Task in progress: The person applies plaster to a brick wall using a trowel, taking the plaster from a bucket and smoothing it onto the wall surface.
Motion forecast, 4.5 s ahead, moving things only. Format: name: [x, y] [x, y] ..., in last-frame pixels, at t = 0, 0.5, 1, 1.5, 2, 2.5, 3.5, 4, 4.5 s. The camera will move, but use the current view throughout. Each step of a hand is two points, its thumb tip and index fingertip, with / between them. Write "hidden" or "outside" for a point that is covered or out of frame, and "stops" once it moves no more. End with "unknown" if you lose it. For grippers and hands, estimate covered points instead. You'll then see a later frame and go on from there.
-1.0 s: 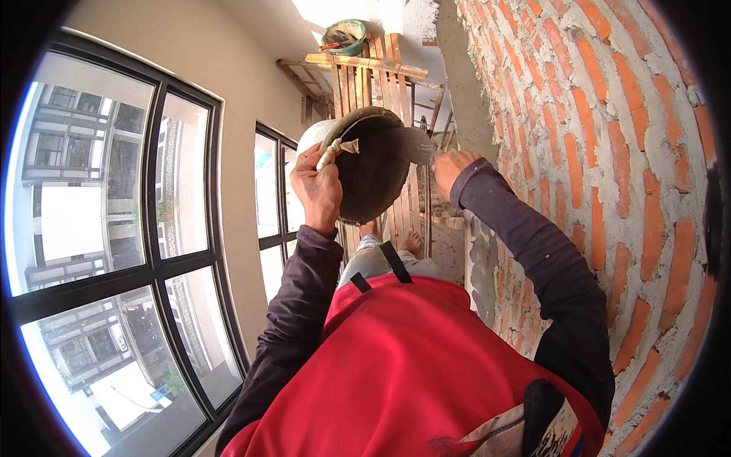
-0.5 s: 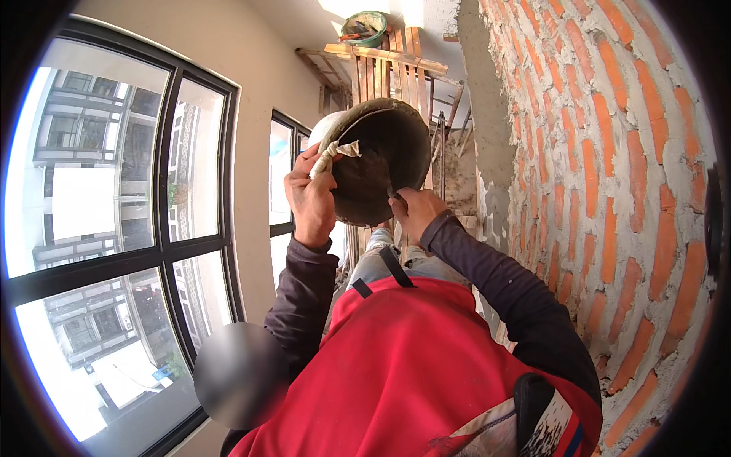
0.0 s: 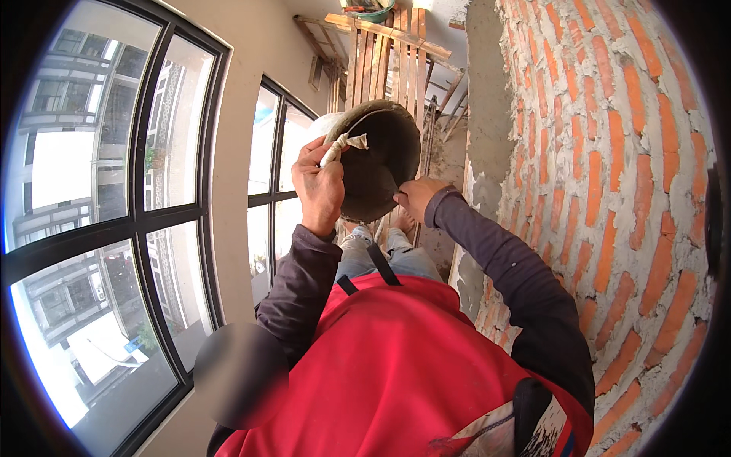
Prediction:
plaster-stained white bucket: [365, 160] [347, 160] [336, 171] [305, 217] [317, 218] [353, 163] [351, 163] [352, 169] [354, 180]
metal trowel: [386, 186] [366, 199] [361, 195] [402, 163] [440, 166] [383, 175] [377, 167] [353, 196] [371, 195]
left hand: [336, 166]/[346, 142] [311, 185]/[321, 156] [305, 195]/[310, 177] [283, 236]/[281, 225] [298, 235]/[300, 228] [341, 190]/[350, 178] [329, 187]/[337, 175] [324, 188]/[332, 178] [328, 200]/[329, 187]
right hand: [395, 190]/[406, 194] [385, 213]/[397, 208] [382, 213]/[389, 209] [420, 193]/[423, 201] [445, 190]/[453, 188] [393, 186]/[396, 184] [383, 177]/[394, 183] [370, 208]/[376, 205] [387, 214]/[392, 213]

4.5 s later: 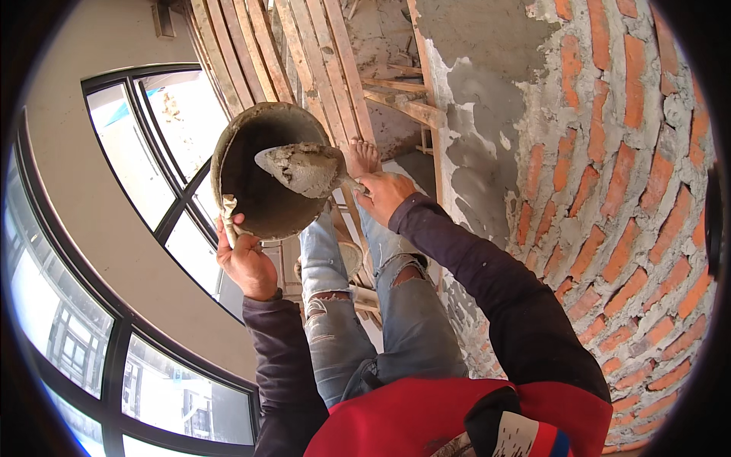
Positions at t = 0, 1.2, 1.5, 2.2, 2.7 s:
plaster-stained white bucket: [272, 170] [303, 138] [303, 140] [301, 133] [284, 132]
metal trowel: [314, 171] [330, 115] [323, 133] [329, 137] [319, 139]
left hand: [250, 237]/[238, 213] [285, 170]/[289, 153] [285, 172]/[290, 157] [279, 175]/[281, 159] [267, 177]/[259, 160]
right hand: [358, 197]/[364, 187] [354, 120]/[352, 113] [342, 142]/[343, 141] [363, 147]/[363, 140] [358, 151]/[358, 144]

